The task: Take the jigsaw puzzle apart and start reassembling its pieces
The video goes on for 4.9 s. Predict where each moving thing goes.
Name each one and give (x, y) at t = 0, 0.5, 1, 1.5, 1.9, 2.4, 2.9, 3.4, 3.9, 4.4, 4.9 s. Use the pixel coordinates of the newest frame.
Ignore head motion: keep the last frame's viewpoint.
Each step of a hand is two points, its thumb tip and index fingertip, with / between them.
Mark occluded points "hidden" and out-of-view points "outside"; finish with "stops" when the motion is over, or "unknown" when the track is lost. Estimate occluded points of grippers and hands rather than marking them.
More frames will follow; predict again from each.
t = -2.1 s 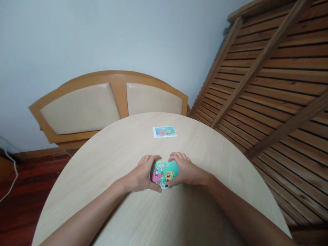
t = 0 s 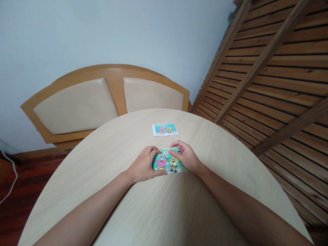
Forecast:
cartoon jigsaw puzzle pieces: (169, 161) (168, 162) (167, 155) (165, 159) (166, 158) (164, 163) (163, 162) (163, 162) (163, 163) (156, 164) (154, 164)
left hand: (166, 174)/(162, 155) (165, 172)/(164, 162) (166, 159)/(165, 153) (161, 153)/(162, 149) (162, 163)/(164, 153) (162, 156)/(162, 158) (166, 164)/(165, 158) (162, 161)/(161, 156) (159, 161)/(159, 159) (151, 142)/(151, 144) (152, 158)/(150, 154)
right hand: (168, 151)/(170, 148) (170, 149)/(172, 146) (170, 147)/(170, 141) (170, 147)/(167, 141) (171, 157)/(165, 141) (165, 158)/(160, 142) (165, 161)/(163, 138) (165, 157)/(162, 150) (162, 166)/(159, 160) (167, 154)/(162, 153) (166, 166)/(167, 156)

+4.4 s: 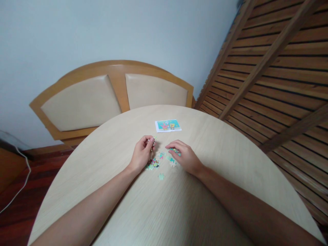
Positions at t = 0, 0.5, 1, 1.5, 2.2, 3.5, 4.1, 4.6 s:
left hand: (154, 138)/(155, 141) (156, 155)/(153, 150) (150, 166)/(153, 163) (154, 156)/(158, 154) (151, 161)/(153, 152) (158, 158)/(158, 159) (161, 154)/(160, 155) (152, 159)/(155, 146)
right hand: (171, 150)/(166, 149) (170, 162)/(171, 153) (174, 161)/(172, 157) (173, 160)/(171, 161) (166, 160)/(165, 154) (162, 159)/(161, 157) (169, 150)/(165, 150) (162, 161)/(165, 144)

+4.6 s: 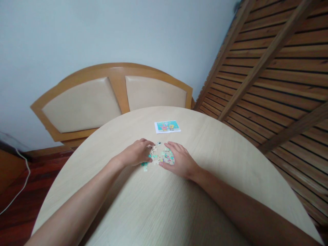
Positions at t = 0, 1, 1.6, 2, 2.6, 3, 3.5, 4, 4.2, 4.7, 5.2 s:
cartoon jigsaw puzzle pieces: (160, 157) (159, 161) (165, 161) (172, 161) (173, 160) (179, 162) (179, 161) (177, 159) stops
left hand: (151, 160)/(154, 147) (154, 155)/(155, 153) (162, 162)/(164, 156) (166, 157)/(166, 160) (166, 161)/(166, 150) (168, 159)/(168, 158) (170, 162)/(171, 160) (166, 156)/(169, 153) (174, 165)/(175, 161) (173, 163)/(171, 163) (172, 163)/(172, 163)
right hand: (161, 162)/(164, 145) (165, 164)/(164, 157) (169, 167)/(169, 160) (166, 160)/(167, 156) (178, 162)/(176, 156) (184, 150)/(177, 150) (185, 165)/(180, 156) (185, 154)/(179, 150) (181, 161)/(179, 153) (181, 161)/(177, 155) (181, 162)/(178, 157)

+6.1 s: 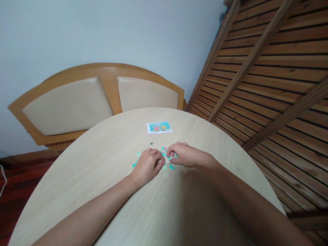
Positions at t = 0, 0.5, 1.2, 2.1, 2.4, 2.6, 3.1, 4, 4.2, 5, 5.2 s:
cartoon jigsaw puzzle pieces: (167, 160) (167, 160) (168, 158) (156, 159) (129, 158) (114, 149) (106, 143) (108, 145) stops
left hand: (163, 162)/(164, 164) (164, 161)/(163, 163) (160, 158)/(161, 155) (155, 147)/(158, 143) (124, 132)/(131, 132) (107, 130)/(115, 130) (121, 132)/(123, 131) (158, 151)/(157, 141) (158, 150)/(157, 140) unknown
right hand: (172, 161)/(169, 158) (171, 159)/(166, 158) (171, 147)/(169, 148) (150, 185)/(158, 147) (126, 167)/(135, 146) (115, 156)/(121, 142) (136, 133)/(135, 129) (161, 149)/(163, 138) stops

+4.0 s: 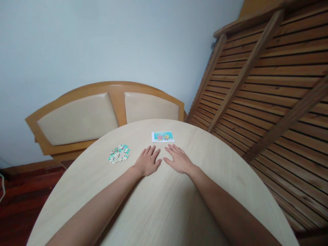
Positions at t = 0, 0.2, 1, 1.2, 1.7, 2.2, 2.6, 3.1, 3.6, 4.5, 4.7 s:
cartoon jigsaw puzzle pieces: (119, 154) (119, 154) (119, 154) (119, 154) (119, 154) (128, 149) (156, 159) (160, 166) (163, 167) stops
right hand: (164, 159)/(166, 148) (164, 161)/(165, 149) (164, 161)/(165, 150) (165, 161)/(165, 150) (165, 161)/(165, 150) (165, 161)/(165, 151) (165, 160)/(165, 150) (170, 153)/(165, 153) (170, 158)/(165, 156) (167, 164)/(163, 163) (167, 163)/(164, 163)

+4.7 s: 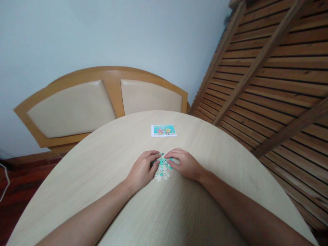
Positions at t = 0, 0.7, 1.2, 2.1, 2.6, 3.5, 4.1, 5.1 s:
left hand: (158, 161)/(162, 157) (159, 159)/(160, 158) (160, 158)/(161, 158) (149, 150)/(150, 149) (146, 150)/(148, 150) (147, 152)/(147, 155) (145, 154)/(145, 155) (144, 159)/(144, 160)
right hand: (168, 161)/(164, 160) (172, 152)/(170, 152) (164, 160)/(161, 157) (170, 152)/(170, 154) (173, 151)/(172, 152) (175, 150)/(174, 151) stops

